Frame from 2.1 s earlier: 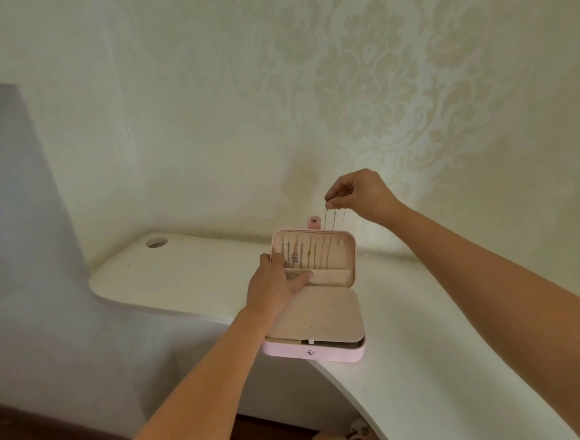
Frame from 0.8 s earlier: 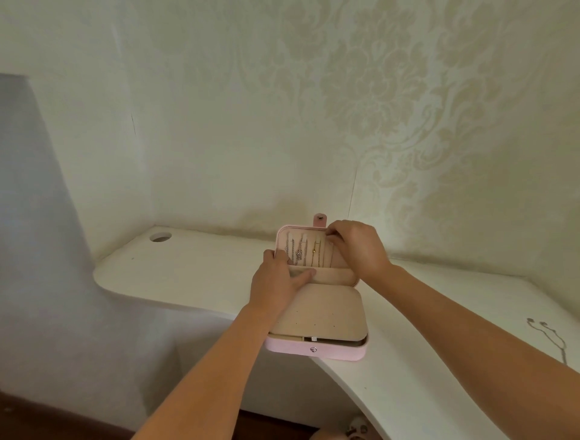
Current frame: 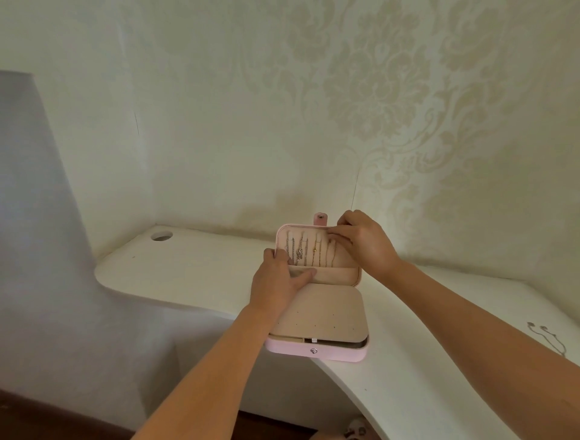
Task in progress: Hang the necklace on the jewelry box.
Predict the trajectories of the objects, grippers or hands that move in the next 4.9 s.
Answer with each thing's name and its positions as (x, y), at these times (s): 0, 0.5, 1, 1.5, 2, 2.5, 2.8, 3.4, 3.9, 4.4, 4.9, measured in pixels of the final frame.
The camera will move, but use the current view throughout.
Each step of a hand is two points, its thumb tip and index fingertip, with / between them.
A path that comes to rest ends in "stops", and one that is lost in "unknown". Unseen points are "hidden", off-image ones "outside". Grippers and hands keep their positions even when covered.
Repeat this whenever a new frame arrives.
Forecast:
pink jewelry box: (318, 301) (318, 302) (341, 300) (368, 307) (373, 307) stops
thin chain necklace: (331, 251) (332, 252) (355, 274) stops
necklace with dark pendant: (551, 341) (551, 341) (551, 341) (551, 341) outside outside outside outside outside outside outside
left hand: (313, 269)/(289, 260) (313, 270)/(290, 260) (336, 266)/(314, 263) (367, 261)/(357, 252) (544, 326)/(516, 331) (529, 322)/(511, 322) (502, 284)/(518, 294) (534, 299)/(544, 307) (527, 290)/(536, 315) (521, 306)/(518, 327) (524, 315)/(518, 323)
right hand: (334, 235)/(331, 235) (331, 239)/(331, 232) (416, 255)/(411, 247) (550, 332)/(568, 341) (547, 327)/(556, 332) (565, 321)/(562, 313) outside (557, 334)/(539, 312) (526, 330)/(506, 328) (533, 329)/(532, 333) (534, 323)/(517, 326)

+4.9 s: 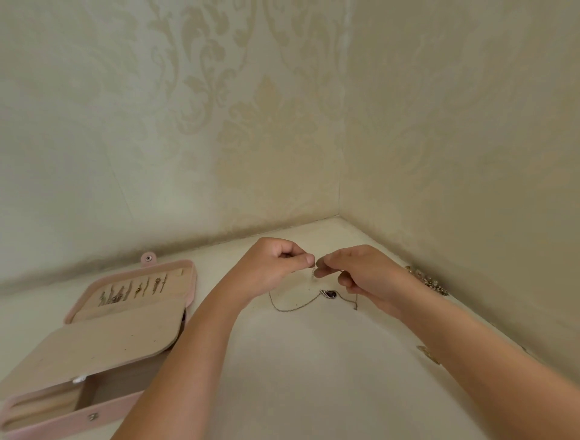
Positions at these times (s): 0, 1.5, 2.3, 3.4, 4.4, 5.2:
left hand: (312, 256)/(311, 267) (327, 265)/(324, 275) (313, 247)/(312, 260) (309, 242)/(317, 250) (313, 249)/(311, 253) (296, 259)/(315, 257)
right hand: (325, 260)/(314, 269) (329, 266)/(319, 267) (318, 251)/(310, 250) (324, 243)/(313, 243) (320, 242)/(314, 242) (311, 276)/(306, 278)

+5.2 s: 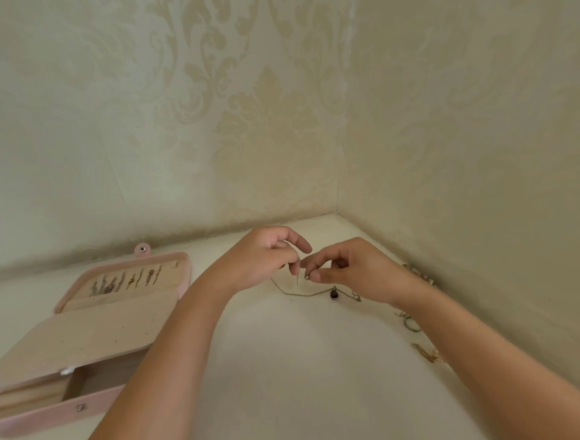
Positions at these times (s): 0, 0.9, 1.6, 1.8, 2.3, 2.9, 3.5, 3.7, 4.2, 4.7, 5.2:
necklace with dark pendant: (322, 292) (316, 292) (318, 298) (315, 297) (315, 298) (314, 298) stops
left hand: (293, 254)/(312, 252) (303, 252)/(305, 260) (305, 250)/(309, 264) (308, 251)/(310, 262) (308, 251)/(309, 259) (308, 244)/(310, 252) (309, 245)/(310, 254) (309, 246)/(311, 254) (310, 242)/(311, 250) (299, 242)/(307, 250) (304, 250)/(309, 257)
right hand: (307, 272)/(302, 274) (308, 264)/(304, 270) (315, 250)/(313, 256) (316, 249)/(311, 256) (312, 246)/(308, 248) (315, 238)/(308, 244) (315, 236)/(309, 243) (315, 238)/(308, 244) (315, 236)/(307, 242) (312, 237)/(306, 240) (312, 246)/(308, 249)

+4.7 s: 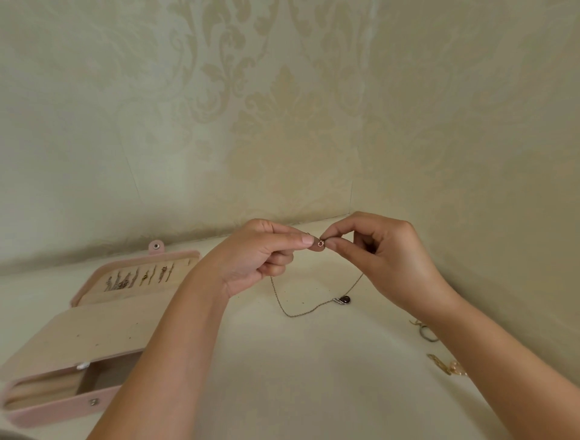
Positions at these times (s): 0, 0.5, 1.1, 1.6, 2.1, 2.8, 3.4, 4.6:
necklace with dark pendant: (324, 304) (324, 305) (329, 311) (329, 314) (327, 313) (325, 313) (325, 314) (332, 315)
left hand: (313, 245)/(322, 253) (318, 253)/(323, 261) (323, 244)/(328, 255) (323, 249)/(324, 255) (317, 245)/(327, 252) (317, 252)/(327, 251) (320, 250)/(319, 257) (309, 225)/(321, 247)
right hand: (327, 240)/(322, 243) (327, 250)/(323, 252) (330, 244)/(324, 247) (329, 240)/(321, 245) (330, 238)/(325, 240) (331, 242)/(327, 245) (327, 251)/(322, 252) (340, 233)/(339, 234)

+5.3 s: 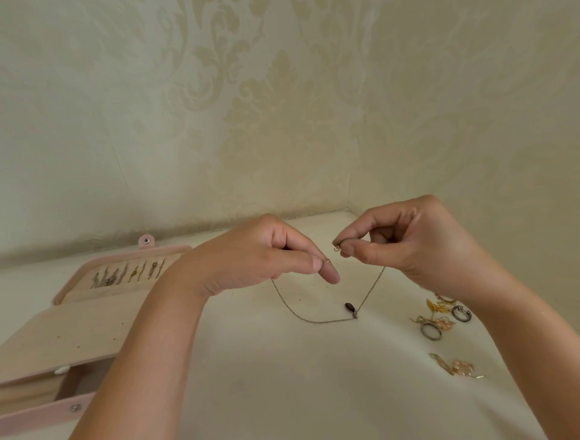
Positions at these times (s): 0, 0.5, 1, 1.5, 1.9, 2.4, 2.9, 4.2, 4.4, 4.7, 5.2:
necklace with dark pendant: (332, 319) (331, 321) (332, 322) (332, 321) (334, 320) (335, 318) (336, 318) (338, 314) (332, 322) (310, 307) (170, 203)
left hand: (327, 266)/(345, 282) (332, 270)/(343, 277) (336, 284)/(348, 286) (330, 267)/(343, 277) (342, 254)/(354, 256) (330, 250)/(345, 262) (335, 246)/(349, 258) (338, 231)/(335, 255) (322, 218)/(324, 250) (288, 181)/(293, 211) (162, 204)/(177, 202)
right hand: (338, 249)/(337, 247) (339, 261)/(336, 260) (335, 270)/(333, 270) (334, 266)/(333, 266) (337, 250)/(336, 252) (337, 247)/(337, 251) (338, 246)/(338, 248) (341, 226)/(338, 242) (343, 213)/(341, 240) (314, 186)/(299, 207) (140, 48)/(134, 64)

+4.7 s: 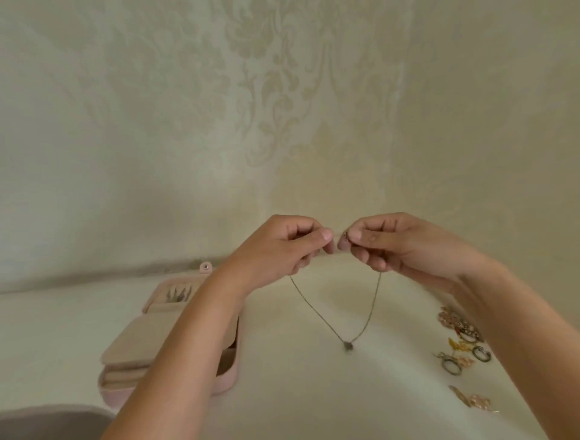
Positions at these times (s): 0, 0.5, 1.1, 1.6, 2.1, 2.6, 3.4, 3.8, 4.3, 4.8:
necklace with dark pendant: (344, 327) (249, 244) (217, 211) (206, 224) (209, 234) (216, 255) (218, 265) (217, 266) (212, 267) (220, 268)
left hand: (329, 231)/(333, 254) (235, 241)/(245, 240) (214, 288)/(208, 290) (216, 283)/(202, 282) stops
right hand: (350, 237)/(338, 251) (241, 146)/(238, 158) (204, 135)/(200, 138) (191, 153)/(188, 154) (198, 181)/(197, 177) (210, 226)/(208, 221) (212, 243)/(211, 241) (213, 249)/(209, 246) (207, 247)/(214, 252) (241, 258)/(217, 250)

